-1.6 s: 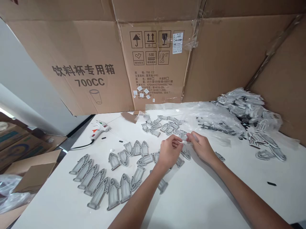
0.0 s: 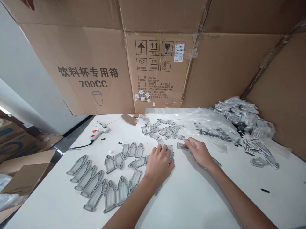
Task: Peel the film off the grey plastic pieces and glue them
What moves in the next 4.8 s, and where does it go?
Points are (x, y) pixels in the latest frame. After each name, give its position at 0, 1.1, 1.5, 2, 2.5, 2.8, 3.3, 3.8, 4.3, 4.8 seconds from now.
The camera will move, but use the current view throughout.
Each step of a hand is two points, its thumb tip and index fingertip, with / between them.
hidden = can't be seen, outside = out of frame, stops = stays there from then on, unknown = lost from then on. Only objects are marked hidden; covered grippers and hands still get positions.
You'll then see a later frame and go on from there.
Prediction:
small translucent glue bottle: (193, 143) (184, 155) (184, 152) (193, 142) (189, 150) (189, 149) stops
grey pointed plastic piece: (182, 146) hidden hidden (183, 160) (182, 163) (182, 166) (182, 166) (182, 166) (181, 169) (181, 169)
left hand: (172, 159)/(171, 156) (175, 161)/(177, 158) (176, 155)/(179, 157) (175, 154)/(176, 153) (172, 156)/(179, 153) (172, 158)/(176, 153) (176, 158)/(181, 156) (176, 159)/(182, 159) (178, 168)/(180, 171) (178, 167)/(179, 172)
right hand: (184, 139)/(185, 148) (172, 153)/(179, 159) (176, 150)/(179, 158) (184, 140)/(189, 150) (181, 150)/(189, 158) (180, 145)/(185, 155) (179, 144)/(185, 153) (179, 145)/(186, 153) stops

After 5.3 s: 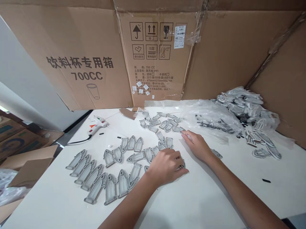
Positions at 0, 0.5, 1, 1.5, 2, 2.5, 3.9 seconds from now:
small translucent glue bottle: (189, 136) (191, 138) (187, 143) (185, 145) (190, 140) (190, 138) (197, 133)
grey pointed plastic piece: (181, 164) (180, 161) (178, 159) (178, 157) stops
left hand: (189, 170)/(180, 167) (186, 167)/(177, 163) (184, 162)/(180, 158) (178, 153)/(178, 154) (175, 153)/(178, 155) (178, 160)/(183, 162) outside
right hand: (184, 134)/(184, 139) (183, 135)/(189, 144) (178, 144)/(184, 150) (178, 147)/(185, 151) (180, 138)/(188, 147) (180, 137)/(188, 145) (188, 130)/(193, 139)

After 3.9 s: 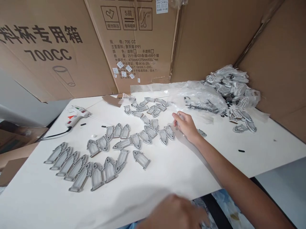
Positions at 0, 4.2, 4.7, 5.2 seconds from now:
small translucent glue bottle: (181, 117) hidden hidden (180, 123)

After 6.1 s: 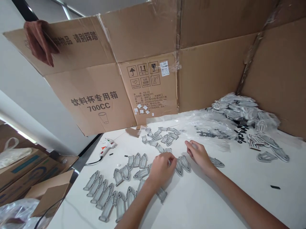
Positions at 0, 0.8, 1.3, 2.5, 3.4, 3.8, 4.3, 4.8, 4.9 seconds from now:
small translucent glue bottle: (194, 146) (207, 140) (184, 159) (186, 154) (188, 152) stops
grey pointed plastic piece: (178, 167) (176, 177) (174, 185) (175, 189) (175, 189) (175, 189) (175, 189) (174, 187) (174, 187)
grey pointed plastic piece: (185, 163) (205, 180) (188, 193) stops
left hand: (176, 160)/(177, 165) (213, 199)/(207, 184) (181, 185)/(175, 177) (167, 163)/(172, 162) (174, 176)/(179, 175) (174, 174)/(178, 173) (174, 182)/(181, 185) (181, 193)/(178, 195) (182, 192)/(178, 194)
right hand: (185, 140)/(191, 150) (198, 133)/(202, 142) (174, 158)/(182, 165) (175, 153)/(185, 161) (178, 148)/(188, 157) stops

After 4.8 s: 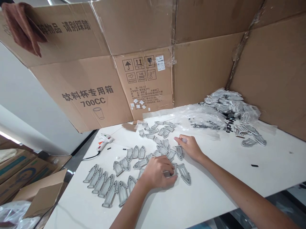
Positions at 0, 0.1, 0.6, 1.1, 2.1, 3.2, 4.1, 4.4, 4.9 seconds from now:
small translucent glue bottle: (184, 140) (184, 140) (183, 141) (179, 150) (185, 138) (184, 139) (178, 134) (186, 136) (184, 150)
grey pointed plastic piece: (184, 174) (184, 174) (184, 174) (184, 174) (184, 174) (185, 175) (180, 174) (177, 170) (183, 167)
grey pointed plastic piece: hidden hidden hidden hidden hidden hidden (173, 137) (182, 143) (177, 152)
left hand: (177, 177)/(174, 179) (178, 176)/(175, 178) (167, 159)/(168, 157) (172, 157)/(172, 159) (183, 173)/(188, 175) (194, 189)/(184, 180) (189, 185)/(187, 170) (186, 177)/(184, 167) (182, 171)/(180, 161)
right hand: (175, 138)/(183, 146) (175, 137)/(182, 146) (173, 141)/(179, 147) (169, 156)/(179, 156) (175, 136)/(184, 143) (175, 136)/(183, 145) (171, 134)/(179, 138) (178, 137)/(188, 140) (178, 159)/(187, 156)

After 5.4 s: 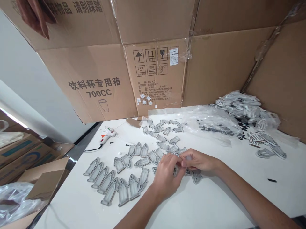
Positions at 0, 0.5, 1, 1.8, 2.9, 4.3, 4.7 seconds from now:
small translucent glue bottle: (189, 157) (190, 157) (194, 149) (203, 159) (187, 133) hidden hidden
left hand: (183, 166)/(183, 168) (183, 164)/(183, 166) (180, 161)/(180, 163) (195, 184)/(197, 183) (198, 185)/(194, 182) (182, 165)/(180, 163) (177, 159)/(178, 163)
right hand: (182, 164)/(191, 166) (183, 161)/(190, 167) (186, 155)/(189, 157) (200, 169)/(203, 169) (179, 132)/(180, 137) (178, 153)/(184, 164) (176, 155)/(180, 163)

